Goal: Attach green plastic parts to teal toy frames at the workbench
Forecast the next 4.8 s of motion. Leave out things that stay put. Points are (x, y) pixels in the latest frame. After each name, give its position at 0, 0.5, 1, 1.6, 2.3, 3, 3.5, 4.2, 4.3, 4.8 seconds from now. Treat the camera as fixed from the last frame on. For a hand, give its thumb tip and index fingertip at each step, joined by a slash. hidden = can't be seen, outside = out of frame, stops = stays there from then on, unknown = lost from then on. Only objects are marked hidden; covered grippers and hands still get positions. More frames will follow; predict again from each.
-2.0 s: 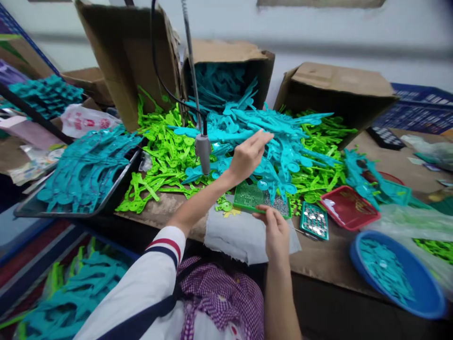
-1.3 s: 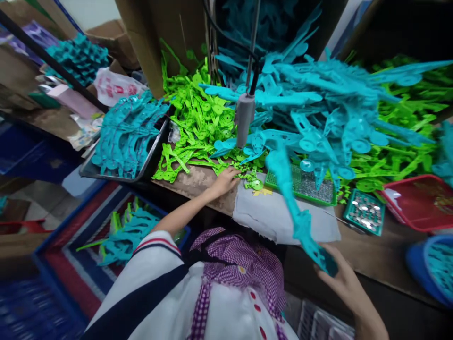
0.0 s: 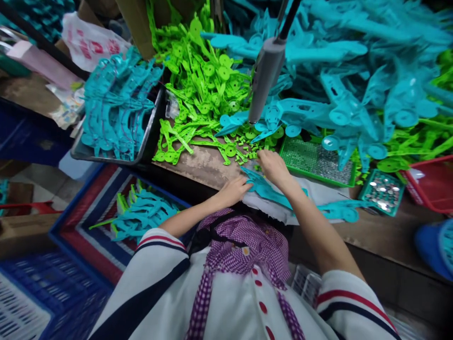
small green plastic part: hidden (247, 175) hidden hidden hidden hidden (262, 187) (254, 179) stops
small green plastic part: hidden (270, 178) (363, 205) (358, 201) (354, 201) hidden hidden hidden hidden hidden
left hand: (248, 188)/(253, 187) (249, 176)/(251, 170) (275, 190)/(283, 189) (278, 192)/(287, 191) (280, 191)/(286, 190) (284, 191)/(291, 191) (263, 193)/(259, 186) (247, 194)/(252, 175) stops
right hand: (260, 158)/(257, 157) (269, 180)/(270, 176) (361, 207)/(364, 205) (356, 202)/(355, 199) (355, 197)/(357, 205) (414, 222)/(403, 219) (267, 192)/(265, 188) (253, 181)/(253, 179) (252, 181)/(251, 179) (250, 185)/(249, 178)

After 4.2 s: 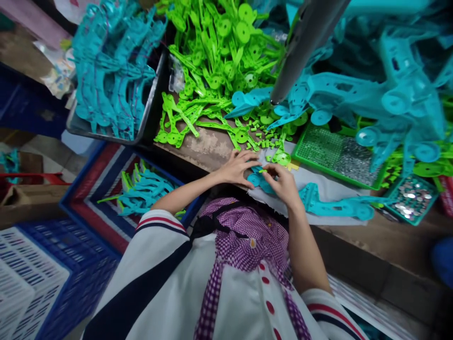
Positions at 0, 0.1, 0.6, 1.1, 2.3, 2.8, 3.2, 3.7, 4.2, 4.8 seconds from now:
teal toy frame: (310, 199) (310, 199) (306, 205) (316, 215) outside hidden hidden hidden hidden hidden
teal toy frame: hidden hidden hidden hidden outside outside (417, 119) (339, 228) (323, 221) (315, 207)
small green plastic part: (263, 171) (261, 172) (261, 171) (244, 182) hidden hidden hidden hidden hidden hidden
left hand: (253, 186)/(261, 166) (253, 187)/(261, 166) (255, 186)/(264, 165) (245, 186)/(247, 171) (265, 181)/(269, 175) (264, 182)/(267, 177) (262, 156)/(269, 147) (264, 163)/(265, 159) (271, 150)/(273, 152) (251, 197)/(243, 191)
right hand: (262, 173)/(261, 171) (260, 173)/(259, 170) (258, 177)/(258, 169) (335, 215)/(338, 207) outside outside unknown

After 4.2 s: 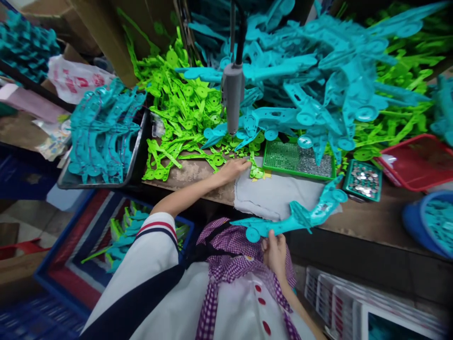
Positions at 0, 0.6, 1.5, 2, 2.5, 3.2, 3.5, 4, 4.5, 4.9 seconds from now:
teal toy frame: (300, 216) (286, 204) (286, 203) (285, 201) (285, 204) (280, 200) (276, 200) (276, 201) (278, 200) (271, 201)
small green plastic part: hidden (237, 211) (244, 195) (240, 195) (235, 193) (227, 191) stops
small green plastic part: hidden hidden hidden hidden (232, 185) (332, 188) (324, 189) (346, 195) (380, 213) (380, 213)
left hand: (245, 167)/(248, 168) (233, 208)/(227, 207) (235, 189)/(232, 188) (235, 190)/(232, 190) (224, 180)/(233, 163) (274, 213)/(284, 204) (270, 213)/(280, 204) (270, 213)/(281, 204) (269, 214)/(280, 205) (268, 213)/(276, 203)
right hand: (269, 227)/(270, 234) (233, 215)/(231, 208) (244, 193)/(243, 192) (239, 195)/(238, 194) (233, 187)/(230, 183) (333, 191)/(333, 189) (325, 190)/(322, 188) (352, 193)/(348, 193) (295, 183)/(290, 178) (247, 165)/(245, 164)

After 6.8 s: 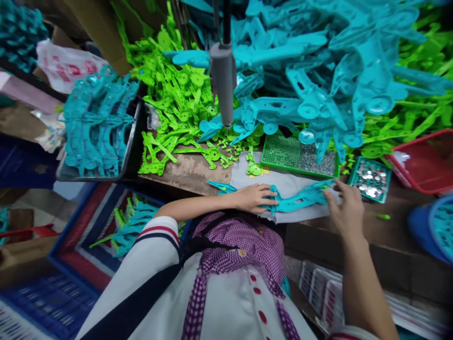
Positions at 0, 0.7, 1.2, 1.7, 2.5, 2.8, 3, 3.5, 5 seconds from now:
teal toy frame: (275, 199) (311, 233) (410, 183) outside hidden hidden hidden hidden hidden
teal toy frame: (246, 57) (246, 57) (246, 57) (250, 52) (270, 115) (243, 211) (236, 210) (249, 200) (258, 198)
small green plastic part: (325, 187) (376, 259) hidden hidden hidden hidden hidden hidden hidden
left hand: (266, 209)/(276, 203) (299, 235)/(306, 245) (266, 179)/(276, 169) (271, 64)/(282, 35) (293, 137)/(296, 138) (234, 205)/(236, 197) (228, 208)/(232, 203) (213, 192)/(213, 185) (212, 174)/(216, 169)
right hand: (325, 190)/(329, 179) (346, 261)/(363, 237) unknown

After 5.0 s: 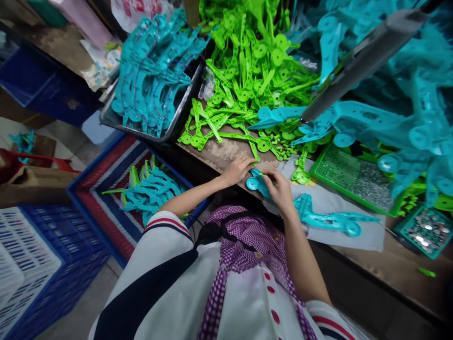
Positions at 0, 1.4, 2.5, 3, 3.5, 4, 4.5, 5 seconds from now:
teal toy frame: (304, 209) (302, 208) (314, 214) (310, 214) (305, 207) (304, 207) (312, 218) outside
small green plastic part: (261, 175) (256, 174) (259, 175) (259, 175) (259, 175) (259, 175) (251, 162) hidden
small green plastic part: hidden hidden (249, 166) (376, 224) (366, 221) (371, 239) (378, 263) outside
left hand: (253, 167)/(258, 163) (253, 166)/(257, 164) (254, 167)/(249, 166) (322, 231)/(335, 218) (313, 226)/(323, 220) (314, 226)/(324, 221) (316, 239)/(327, 245) (334, 234)/(343, 236)
right hand: (263, 176)/(261, 175) (260, 177)/(257, 174) (264, 186)/(266, 172) (377, 223)/(369, 217) (368, 221)/(361, 216) (357, 216)/(350, 212) (394, 257)/(374, 248) unknown

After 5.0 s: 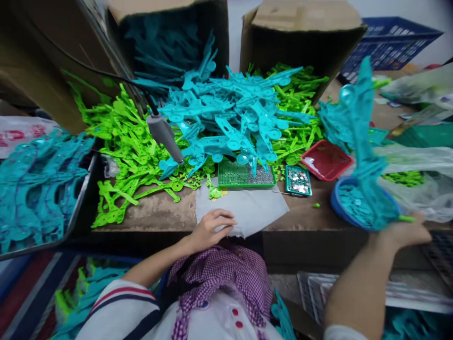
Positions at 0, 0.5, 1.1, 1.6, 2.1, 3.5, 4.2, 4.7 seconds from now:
teal toy frame: (294, 172) (353, 128) (339, 125) hidden hidden hidden hidden hidden
teal toy frame: hidden (265, 113) (256, 122) (288, 149) (236, 188) (235, 210) (235, 210) (240, 210)
small green plastic part: (329, 169) (375, 120) hidden hidden hidden hidden hidden hidden
left hand: (232, 229)/(238, 226) (215, 229)/(220, 228) outside (186, 293)/(189, 282) (224, 290)/(225, 282) (225, 278)/(229, 276) (228, 280)/(226, 275) (211, 218)/(211, 206)

